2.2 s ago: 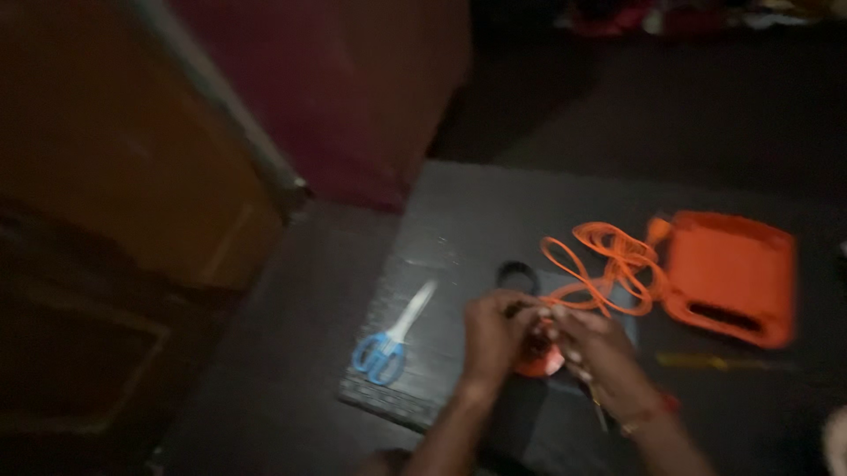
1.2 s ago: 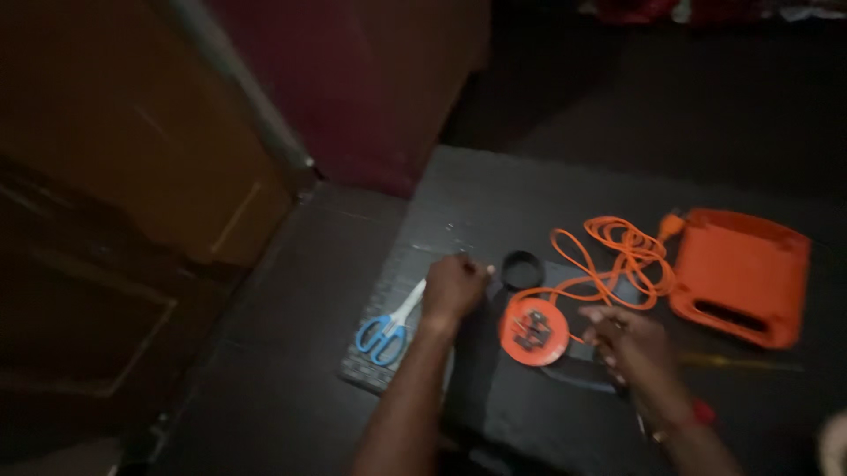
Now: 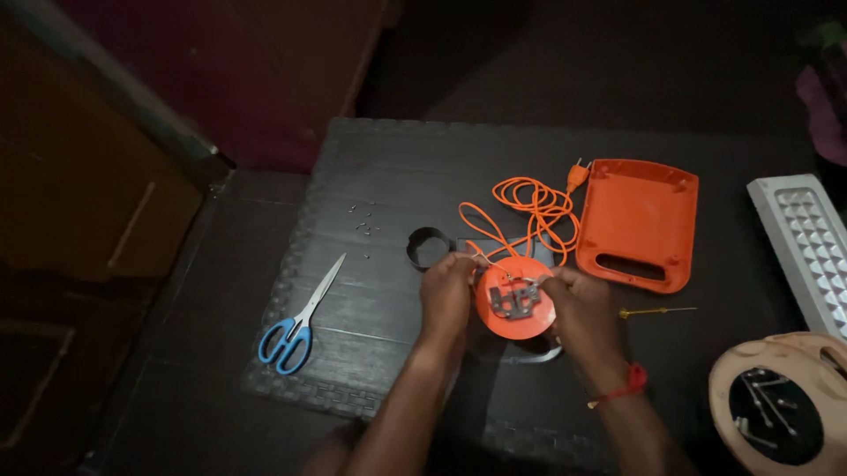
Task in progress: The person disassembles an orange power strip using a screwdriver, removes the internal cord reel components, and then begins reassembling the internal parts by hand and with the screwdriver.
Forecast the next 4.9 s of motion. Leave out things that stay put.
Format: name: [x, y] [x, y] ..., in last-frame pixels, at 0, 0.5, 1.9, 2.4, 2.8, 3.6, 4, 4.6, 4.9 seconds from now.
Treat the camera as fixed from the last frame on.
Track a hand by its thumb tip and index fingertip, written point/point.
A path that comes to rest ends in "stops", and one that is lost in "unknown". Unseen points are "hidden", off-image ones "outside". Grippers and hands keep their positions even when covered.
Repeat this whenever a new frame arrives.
orange round socket disc: [516, 297] [530, 282] [509, 334] stops
orange power cord with plug: [527, 216] [528, 204] [517, 235] [528, 227] [536, 225] [516, 234] [506, 234] [529, 228] [526, 235]
yellow-handled screwdriver: hidden hidden hidden hidden hidden [581, 309] [515, 311] [607, 292] [603, 323]
left hand: [470, 261]/[485, 263] [505, 252]/[512, 262] [454, 259]/[449, 295] [462, 254]/[462, 285] [462, 251]/[451, 275] [445, 245]/[462, 266] [443, 247]/[468, 279] [444, 281]/[424, 255] [448, 274]/[439, 265]
right hand: [542, 276]/[530, 285] [560, 261]/[541, 267] [580, 280]/[578, 268] [632, 322]/[627, 306] [712, 335]/[696, 314] [568, 295]/[570, 291] [509, 296]/[498, 284] [591, 285]/[597, 263] [590, 316]/[593, 317]

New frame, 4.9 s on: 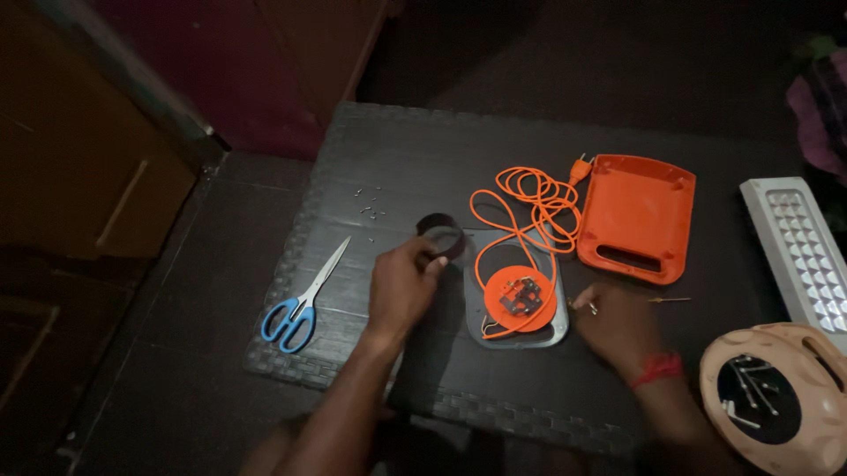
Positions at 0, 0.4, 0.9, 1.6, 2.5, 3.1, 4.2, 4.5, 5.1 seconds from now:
orange round socket disc: [519, 297] [519, 297] [519, 297] [519, 297] [500, 300] [500, 297] [482, 270] [450, 243] [508, 250]
black plastic ring: [439, 238] [494, 287] [494, 284] [496, 302] [455, 288] [454, 284] hidden hidden hidden
yellow-handled screwdriver: [592, 309] [577, 306] hidden hidden hidden [589, 347] stops
left hand: [445, 262]/[436, 253] [490, 312]/[486, 299] [469, 282]/[438, 249] [471, 275]/[465, 274] [443, 269]/[458, 267] [444, 264]/[459, 262] [479, 259]/[480, 261] [455, 241]/[452, 235] [500, 253]/[503, 240]
right hand: [579, 305]/[582, 306] [572, 301]/[577, 306] [550, 309]/[555, 309] [535, 293]/[549, 296] [496, 327]/[509, 278] [505, 324]/[507, 288] [502, 299]/[503, 246] [548, 257]/[532, 263] [535, 269]/[532, 243]

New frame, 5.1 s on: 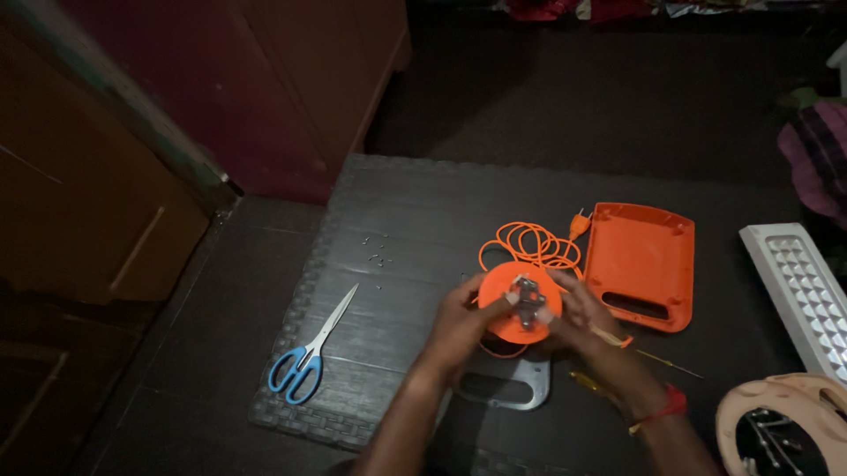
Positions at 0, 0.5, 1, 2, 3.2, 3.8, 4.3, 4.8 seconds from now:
orange round socket disc: [520, 301] [541, 303] [530, 302] [465, 324] [408, 425] [409, 434] [414, 447] [414, 447]
orange plastic casing half: [641, 266] [641, 266] [640, 265] [643, 277] [427, 405] [423, 452] [415, 456] [415, 456]
yellow-handled screwdriver: [592, 386] [592, 386] [592, 386] [592, 386] [592, 386] [592, 386] [589, 405] [561, 431]
long yellow-handled screwdriver: [651, 356] [651, 356] [651, 356] [651, 356] [651, 356] [651, 356] [651, 356] [524, 383]
left hand: [510, 295]/[513, 281] [540, 297]/[536, 282] [532, 294]/[522, 282] [461, 310]/[461, 296] [420, 405]/[396, 382] [431, 427]/[389, 373] [468, 441]/[463, 396] [528, 415]/[526, 386]
right hand: [545, 311]/[541, 284] [554, 317]/[544, 295] [643, 306]/[675, 282] [683, 307]/[701, 303] [478, 400]/[475, 388] [549, 376]/[556, 365] [584, 392]/[584, 359] [568, 424]/[565, 404]

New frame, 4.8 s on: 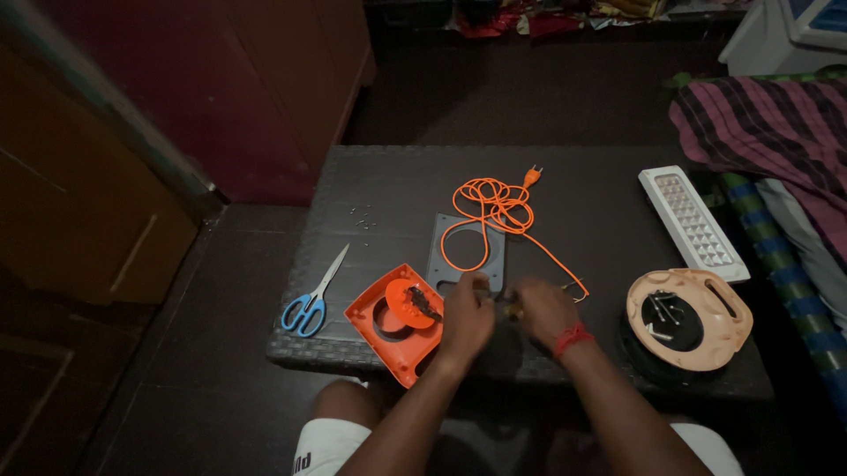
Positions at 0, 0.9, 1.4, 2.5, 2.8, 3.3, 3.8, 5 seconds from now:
grey plastic cover plate: [466, 255] [466, 255] [466, 255] [466, 255] [466, 255] [467, 245] [461, 239] [402, 301]
orange power cord with plug: [492, 212] [492, 212] [492, 212] [492, 212] [492, 212] [493, 207] [518, 197] [501, 199]
yellow-handled screwdriver: [511, 311] [449, 273] [342, 214] [346, 227] [335, 244] stops
long yellow-handled screwdriver: [483, 288] [445, 268] [342, 210] [341, 222] [329, 239] stops
left hand: [486, 297]/[482, 278] [443, 252]/[458, 250] [357, 229]/[349, 221] [344, 233]/[331, 215] [401, 246]/[402, 232] [444, 251]/[449, 250] [434, 230]/[433, 205] [401, 319]/[382, 294]
right hand: [517, 312]/[514, 298] [460, 294]/[437, 264] [451, 260]/[453, 217] [495, 262]/[497, 242] [478, 266]/[486, 254] [470, 264]/[477, 249] [563, 219]/[563, 210] [436, 292]/[448, 291]

